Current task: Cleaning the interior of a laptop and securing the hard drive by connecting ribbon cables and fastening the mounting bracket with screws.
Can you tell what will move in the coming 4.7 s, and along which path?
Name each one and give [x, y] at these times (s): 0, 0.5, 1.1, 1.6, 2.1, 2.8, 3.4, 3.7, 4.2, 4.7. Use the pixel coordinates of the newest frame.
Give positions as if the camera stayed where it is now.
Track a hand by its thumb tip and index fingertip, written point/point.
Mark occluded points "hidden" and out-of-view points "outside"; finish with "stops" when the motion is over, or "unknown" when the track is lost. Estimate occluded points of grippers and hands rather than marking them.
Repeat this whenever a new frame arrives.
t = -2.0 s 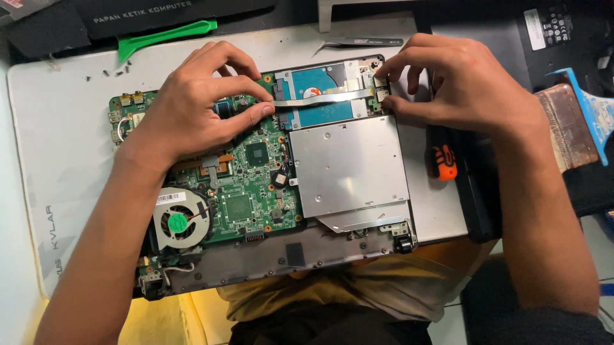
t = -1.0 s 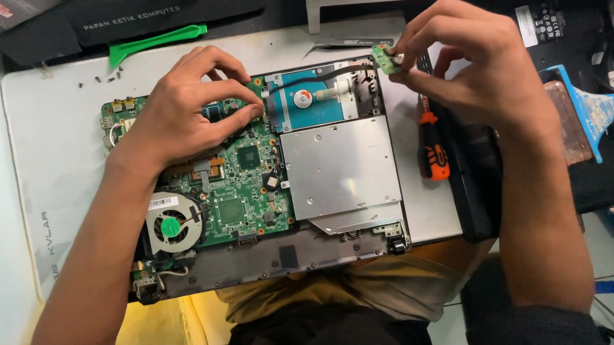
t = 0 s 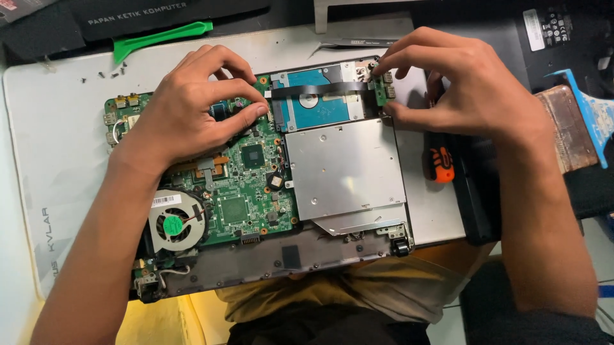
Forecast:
small green USB board with ribbon cable: [382, 90] [374, 93] [369, 93] [374, 92] [388, 81] [383, 86] [376, 90] [378, 92] [376, 88] [409, 58]
left hand: [264, 108]/[260, 100] [263, 108]/[260, 83] [264, 106]/[261, 92] [264, 107]/[258, 95] [264, 107]/[260, 98] [264, 107]/[259, 94] [267, 106]/[265, 77] [265, 106]/[264, 84] stops
right hand: [389, 106]/[378, 81] [384, 111]/[370, 86] [375, 111]/[365, 74] [382, 109]/[372, 69] [403, 97]/[395, 93] [378, 117]/[387, 68] [378, 116]/[365, 77] [384, 116]/[363, 79] [386, 113]/[374, 68] [413, 49]/[413, 28]

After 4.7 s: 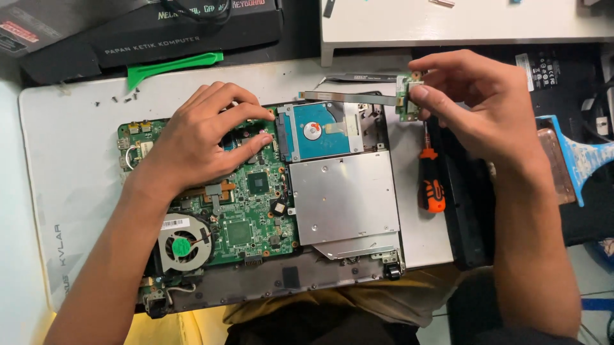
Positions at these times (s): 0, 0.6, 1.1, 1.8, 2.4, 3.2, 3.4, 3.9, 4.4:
small green USB board with ribbon cable: [408, 99] [381, 130] stops
right hand: [412, 91]/[413, 71] [386, 120]/[379, 114] [382, 118]/[383, 117] [381, 123]/[377, 109] [383, 146]/[375, 105] [379, 140]/[376, 110] [378, 140]/[375, 108] [377, 141]/[377, 114] [404, 105]/[400, 96]

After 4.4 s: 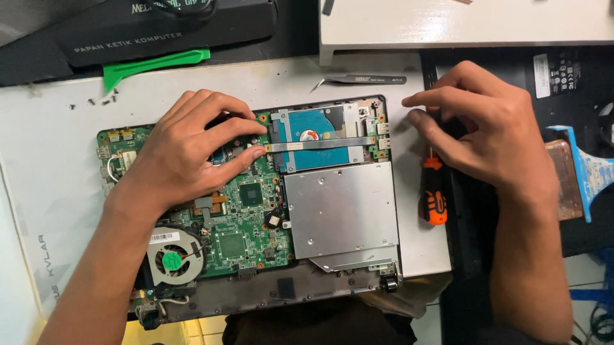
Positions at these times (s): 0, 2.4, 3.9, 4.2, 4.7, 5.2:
orange and black screwdriver: [434, 186] hidden [420, 146] [459, 157] [421, 182] [416, 180]
tiny dark screw: hidden [99, 101] hidden hidden [339, 118] [343, 121]
left hand: [263, 152]/[260, 131] [85, 97]/[88, 103] [92, 85]/[82, 89] [305, 125]/[301, 122] [333, 111]/[338, 108] [338, 120]/[339, 118]

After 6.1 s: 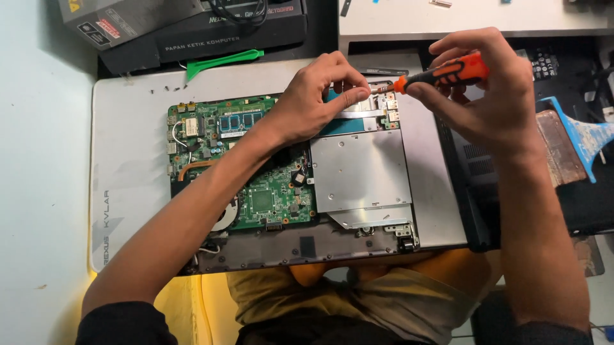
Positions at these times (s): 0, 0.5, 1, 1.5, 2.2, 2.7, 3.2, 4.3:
orange and black screwdriver: [436, 77] [440, 73] [464, 57] [467, 59] [466, 59] [445, 68] [421, 63] [419, 48]
tiny dark screw: [370, 93] [381, 90] [388, 78] [399, 85] [405, 84] [394, 95] hidden hidden
left hand: [367, 90]/[367, 91] [380, 91]/[374, 91] [386, 76]/[380, 79] [406, 70]/[402, 80] [385, 115]/[382, 98] [385, 115]/[378, 98] [390, 117]/[379, 98] [405, 84]/[405, 80]
right hand: [408, 89]/[438, 51] [411, 83]/[445, 59] [435, 60]/[475, 41] [444, 56]/[477, 44] [444, 55]/[474, 44] [423, 71]/[451, 55] [414, 66]/[424, 42] [387, 37]/[457, 74]

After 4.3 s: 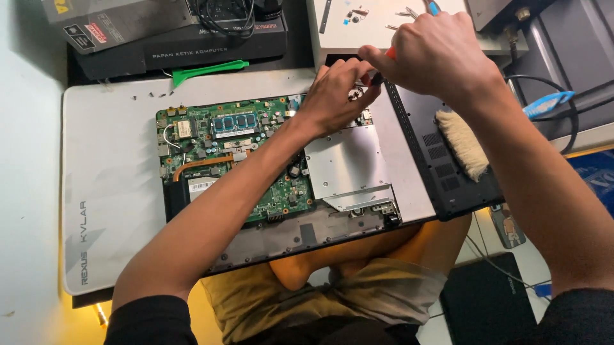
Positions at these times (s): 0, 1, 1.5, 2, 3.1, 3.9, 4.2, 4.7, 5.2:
orange and black screwdriver: [389, 58] [383, 59] [382, 59] [384, 59] [382, 58] [386, 62] [379, 63] [388, 70] [385, 64]
left hand: [381, 85]/[376, 85] [382, 83]/[368, 93] [381, 93]/[378, 76] [378, 90]/[373, 88] [380, 89]/[375, 79] [374, 78]/[373, 77] [369, 74]/[370, 78] [358, 83]/[372, 71] [358, 79]/[370, 73]
right hand: [364, 49]/[418, 77] [363, 58]/[400, 57] [352, 56]/[399, 70] [362, 63]/[404, 67] [354, 50]/[412, 60] [367, 63]/[389, 49] [357, 71]/[386, 51] [374, 84]/[390, 69] [370, 79]/[382, 74]

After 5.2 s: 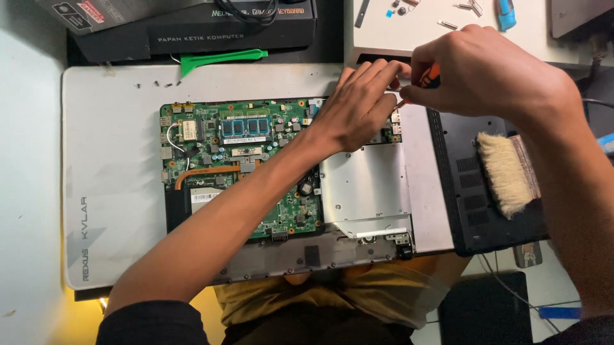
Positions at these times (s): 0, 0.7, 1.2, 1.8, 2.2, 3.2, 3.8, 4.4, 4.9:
orange and black screwdriver: [429, 76] [462, 64] [462, 72] [451, 76] [422, 101] [424, 92] [417, 96] [416, 93] [413, 94]
left hand: [394, 96]/[409, 86] [392, 71]/[402, 68] [360, 136]/[369, 126] [320, 141]/[327, 131] [319, 141]/[326, 134] [365, 136]/[386, 125] [378, 127]/[394, 121] [390, 125]/[394, 125] [389, 125]/[393, 126]
right hand: [407, 91]/[422, 85] [453, 67]/[457, 41] [467, 81]/[456, 65] [459, 87]/[447, 73] [403, 118]/[417, 102] [409, 99]/[419, 97] [415, 106]/[415, 95] stops

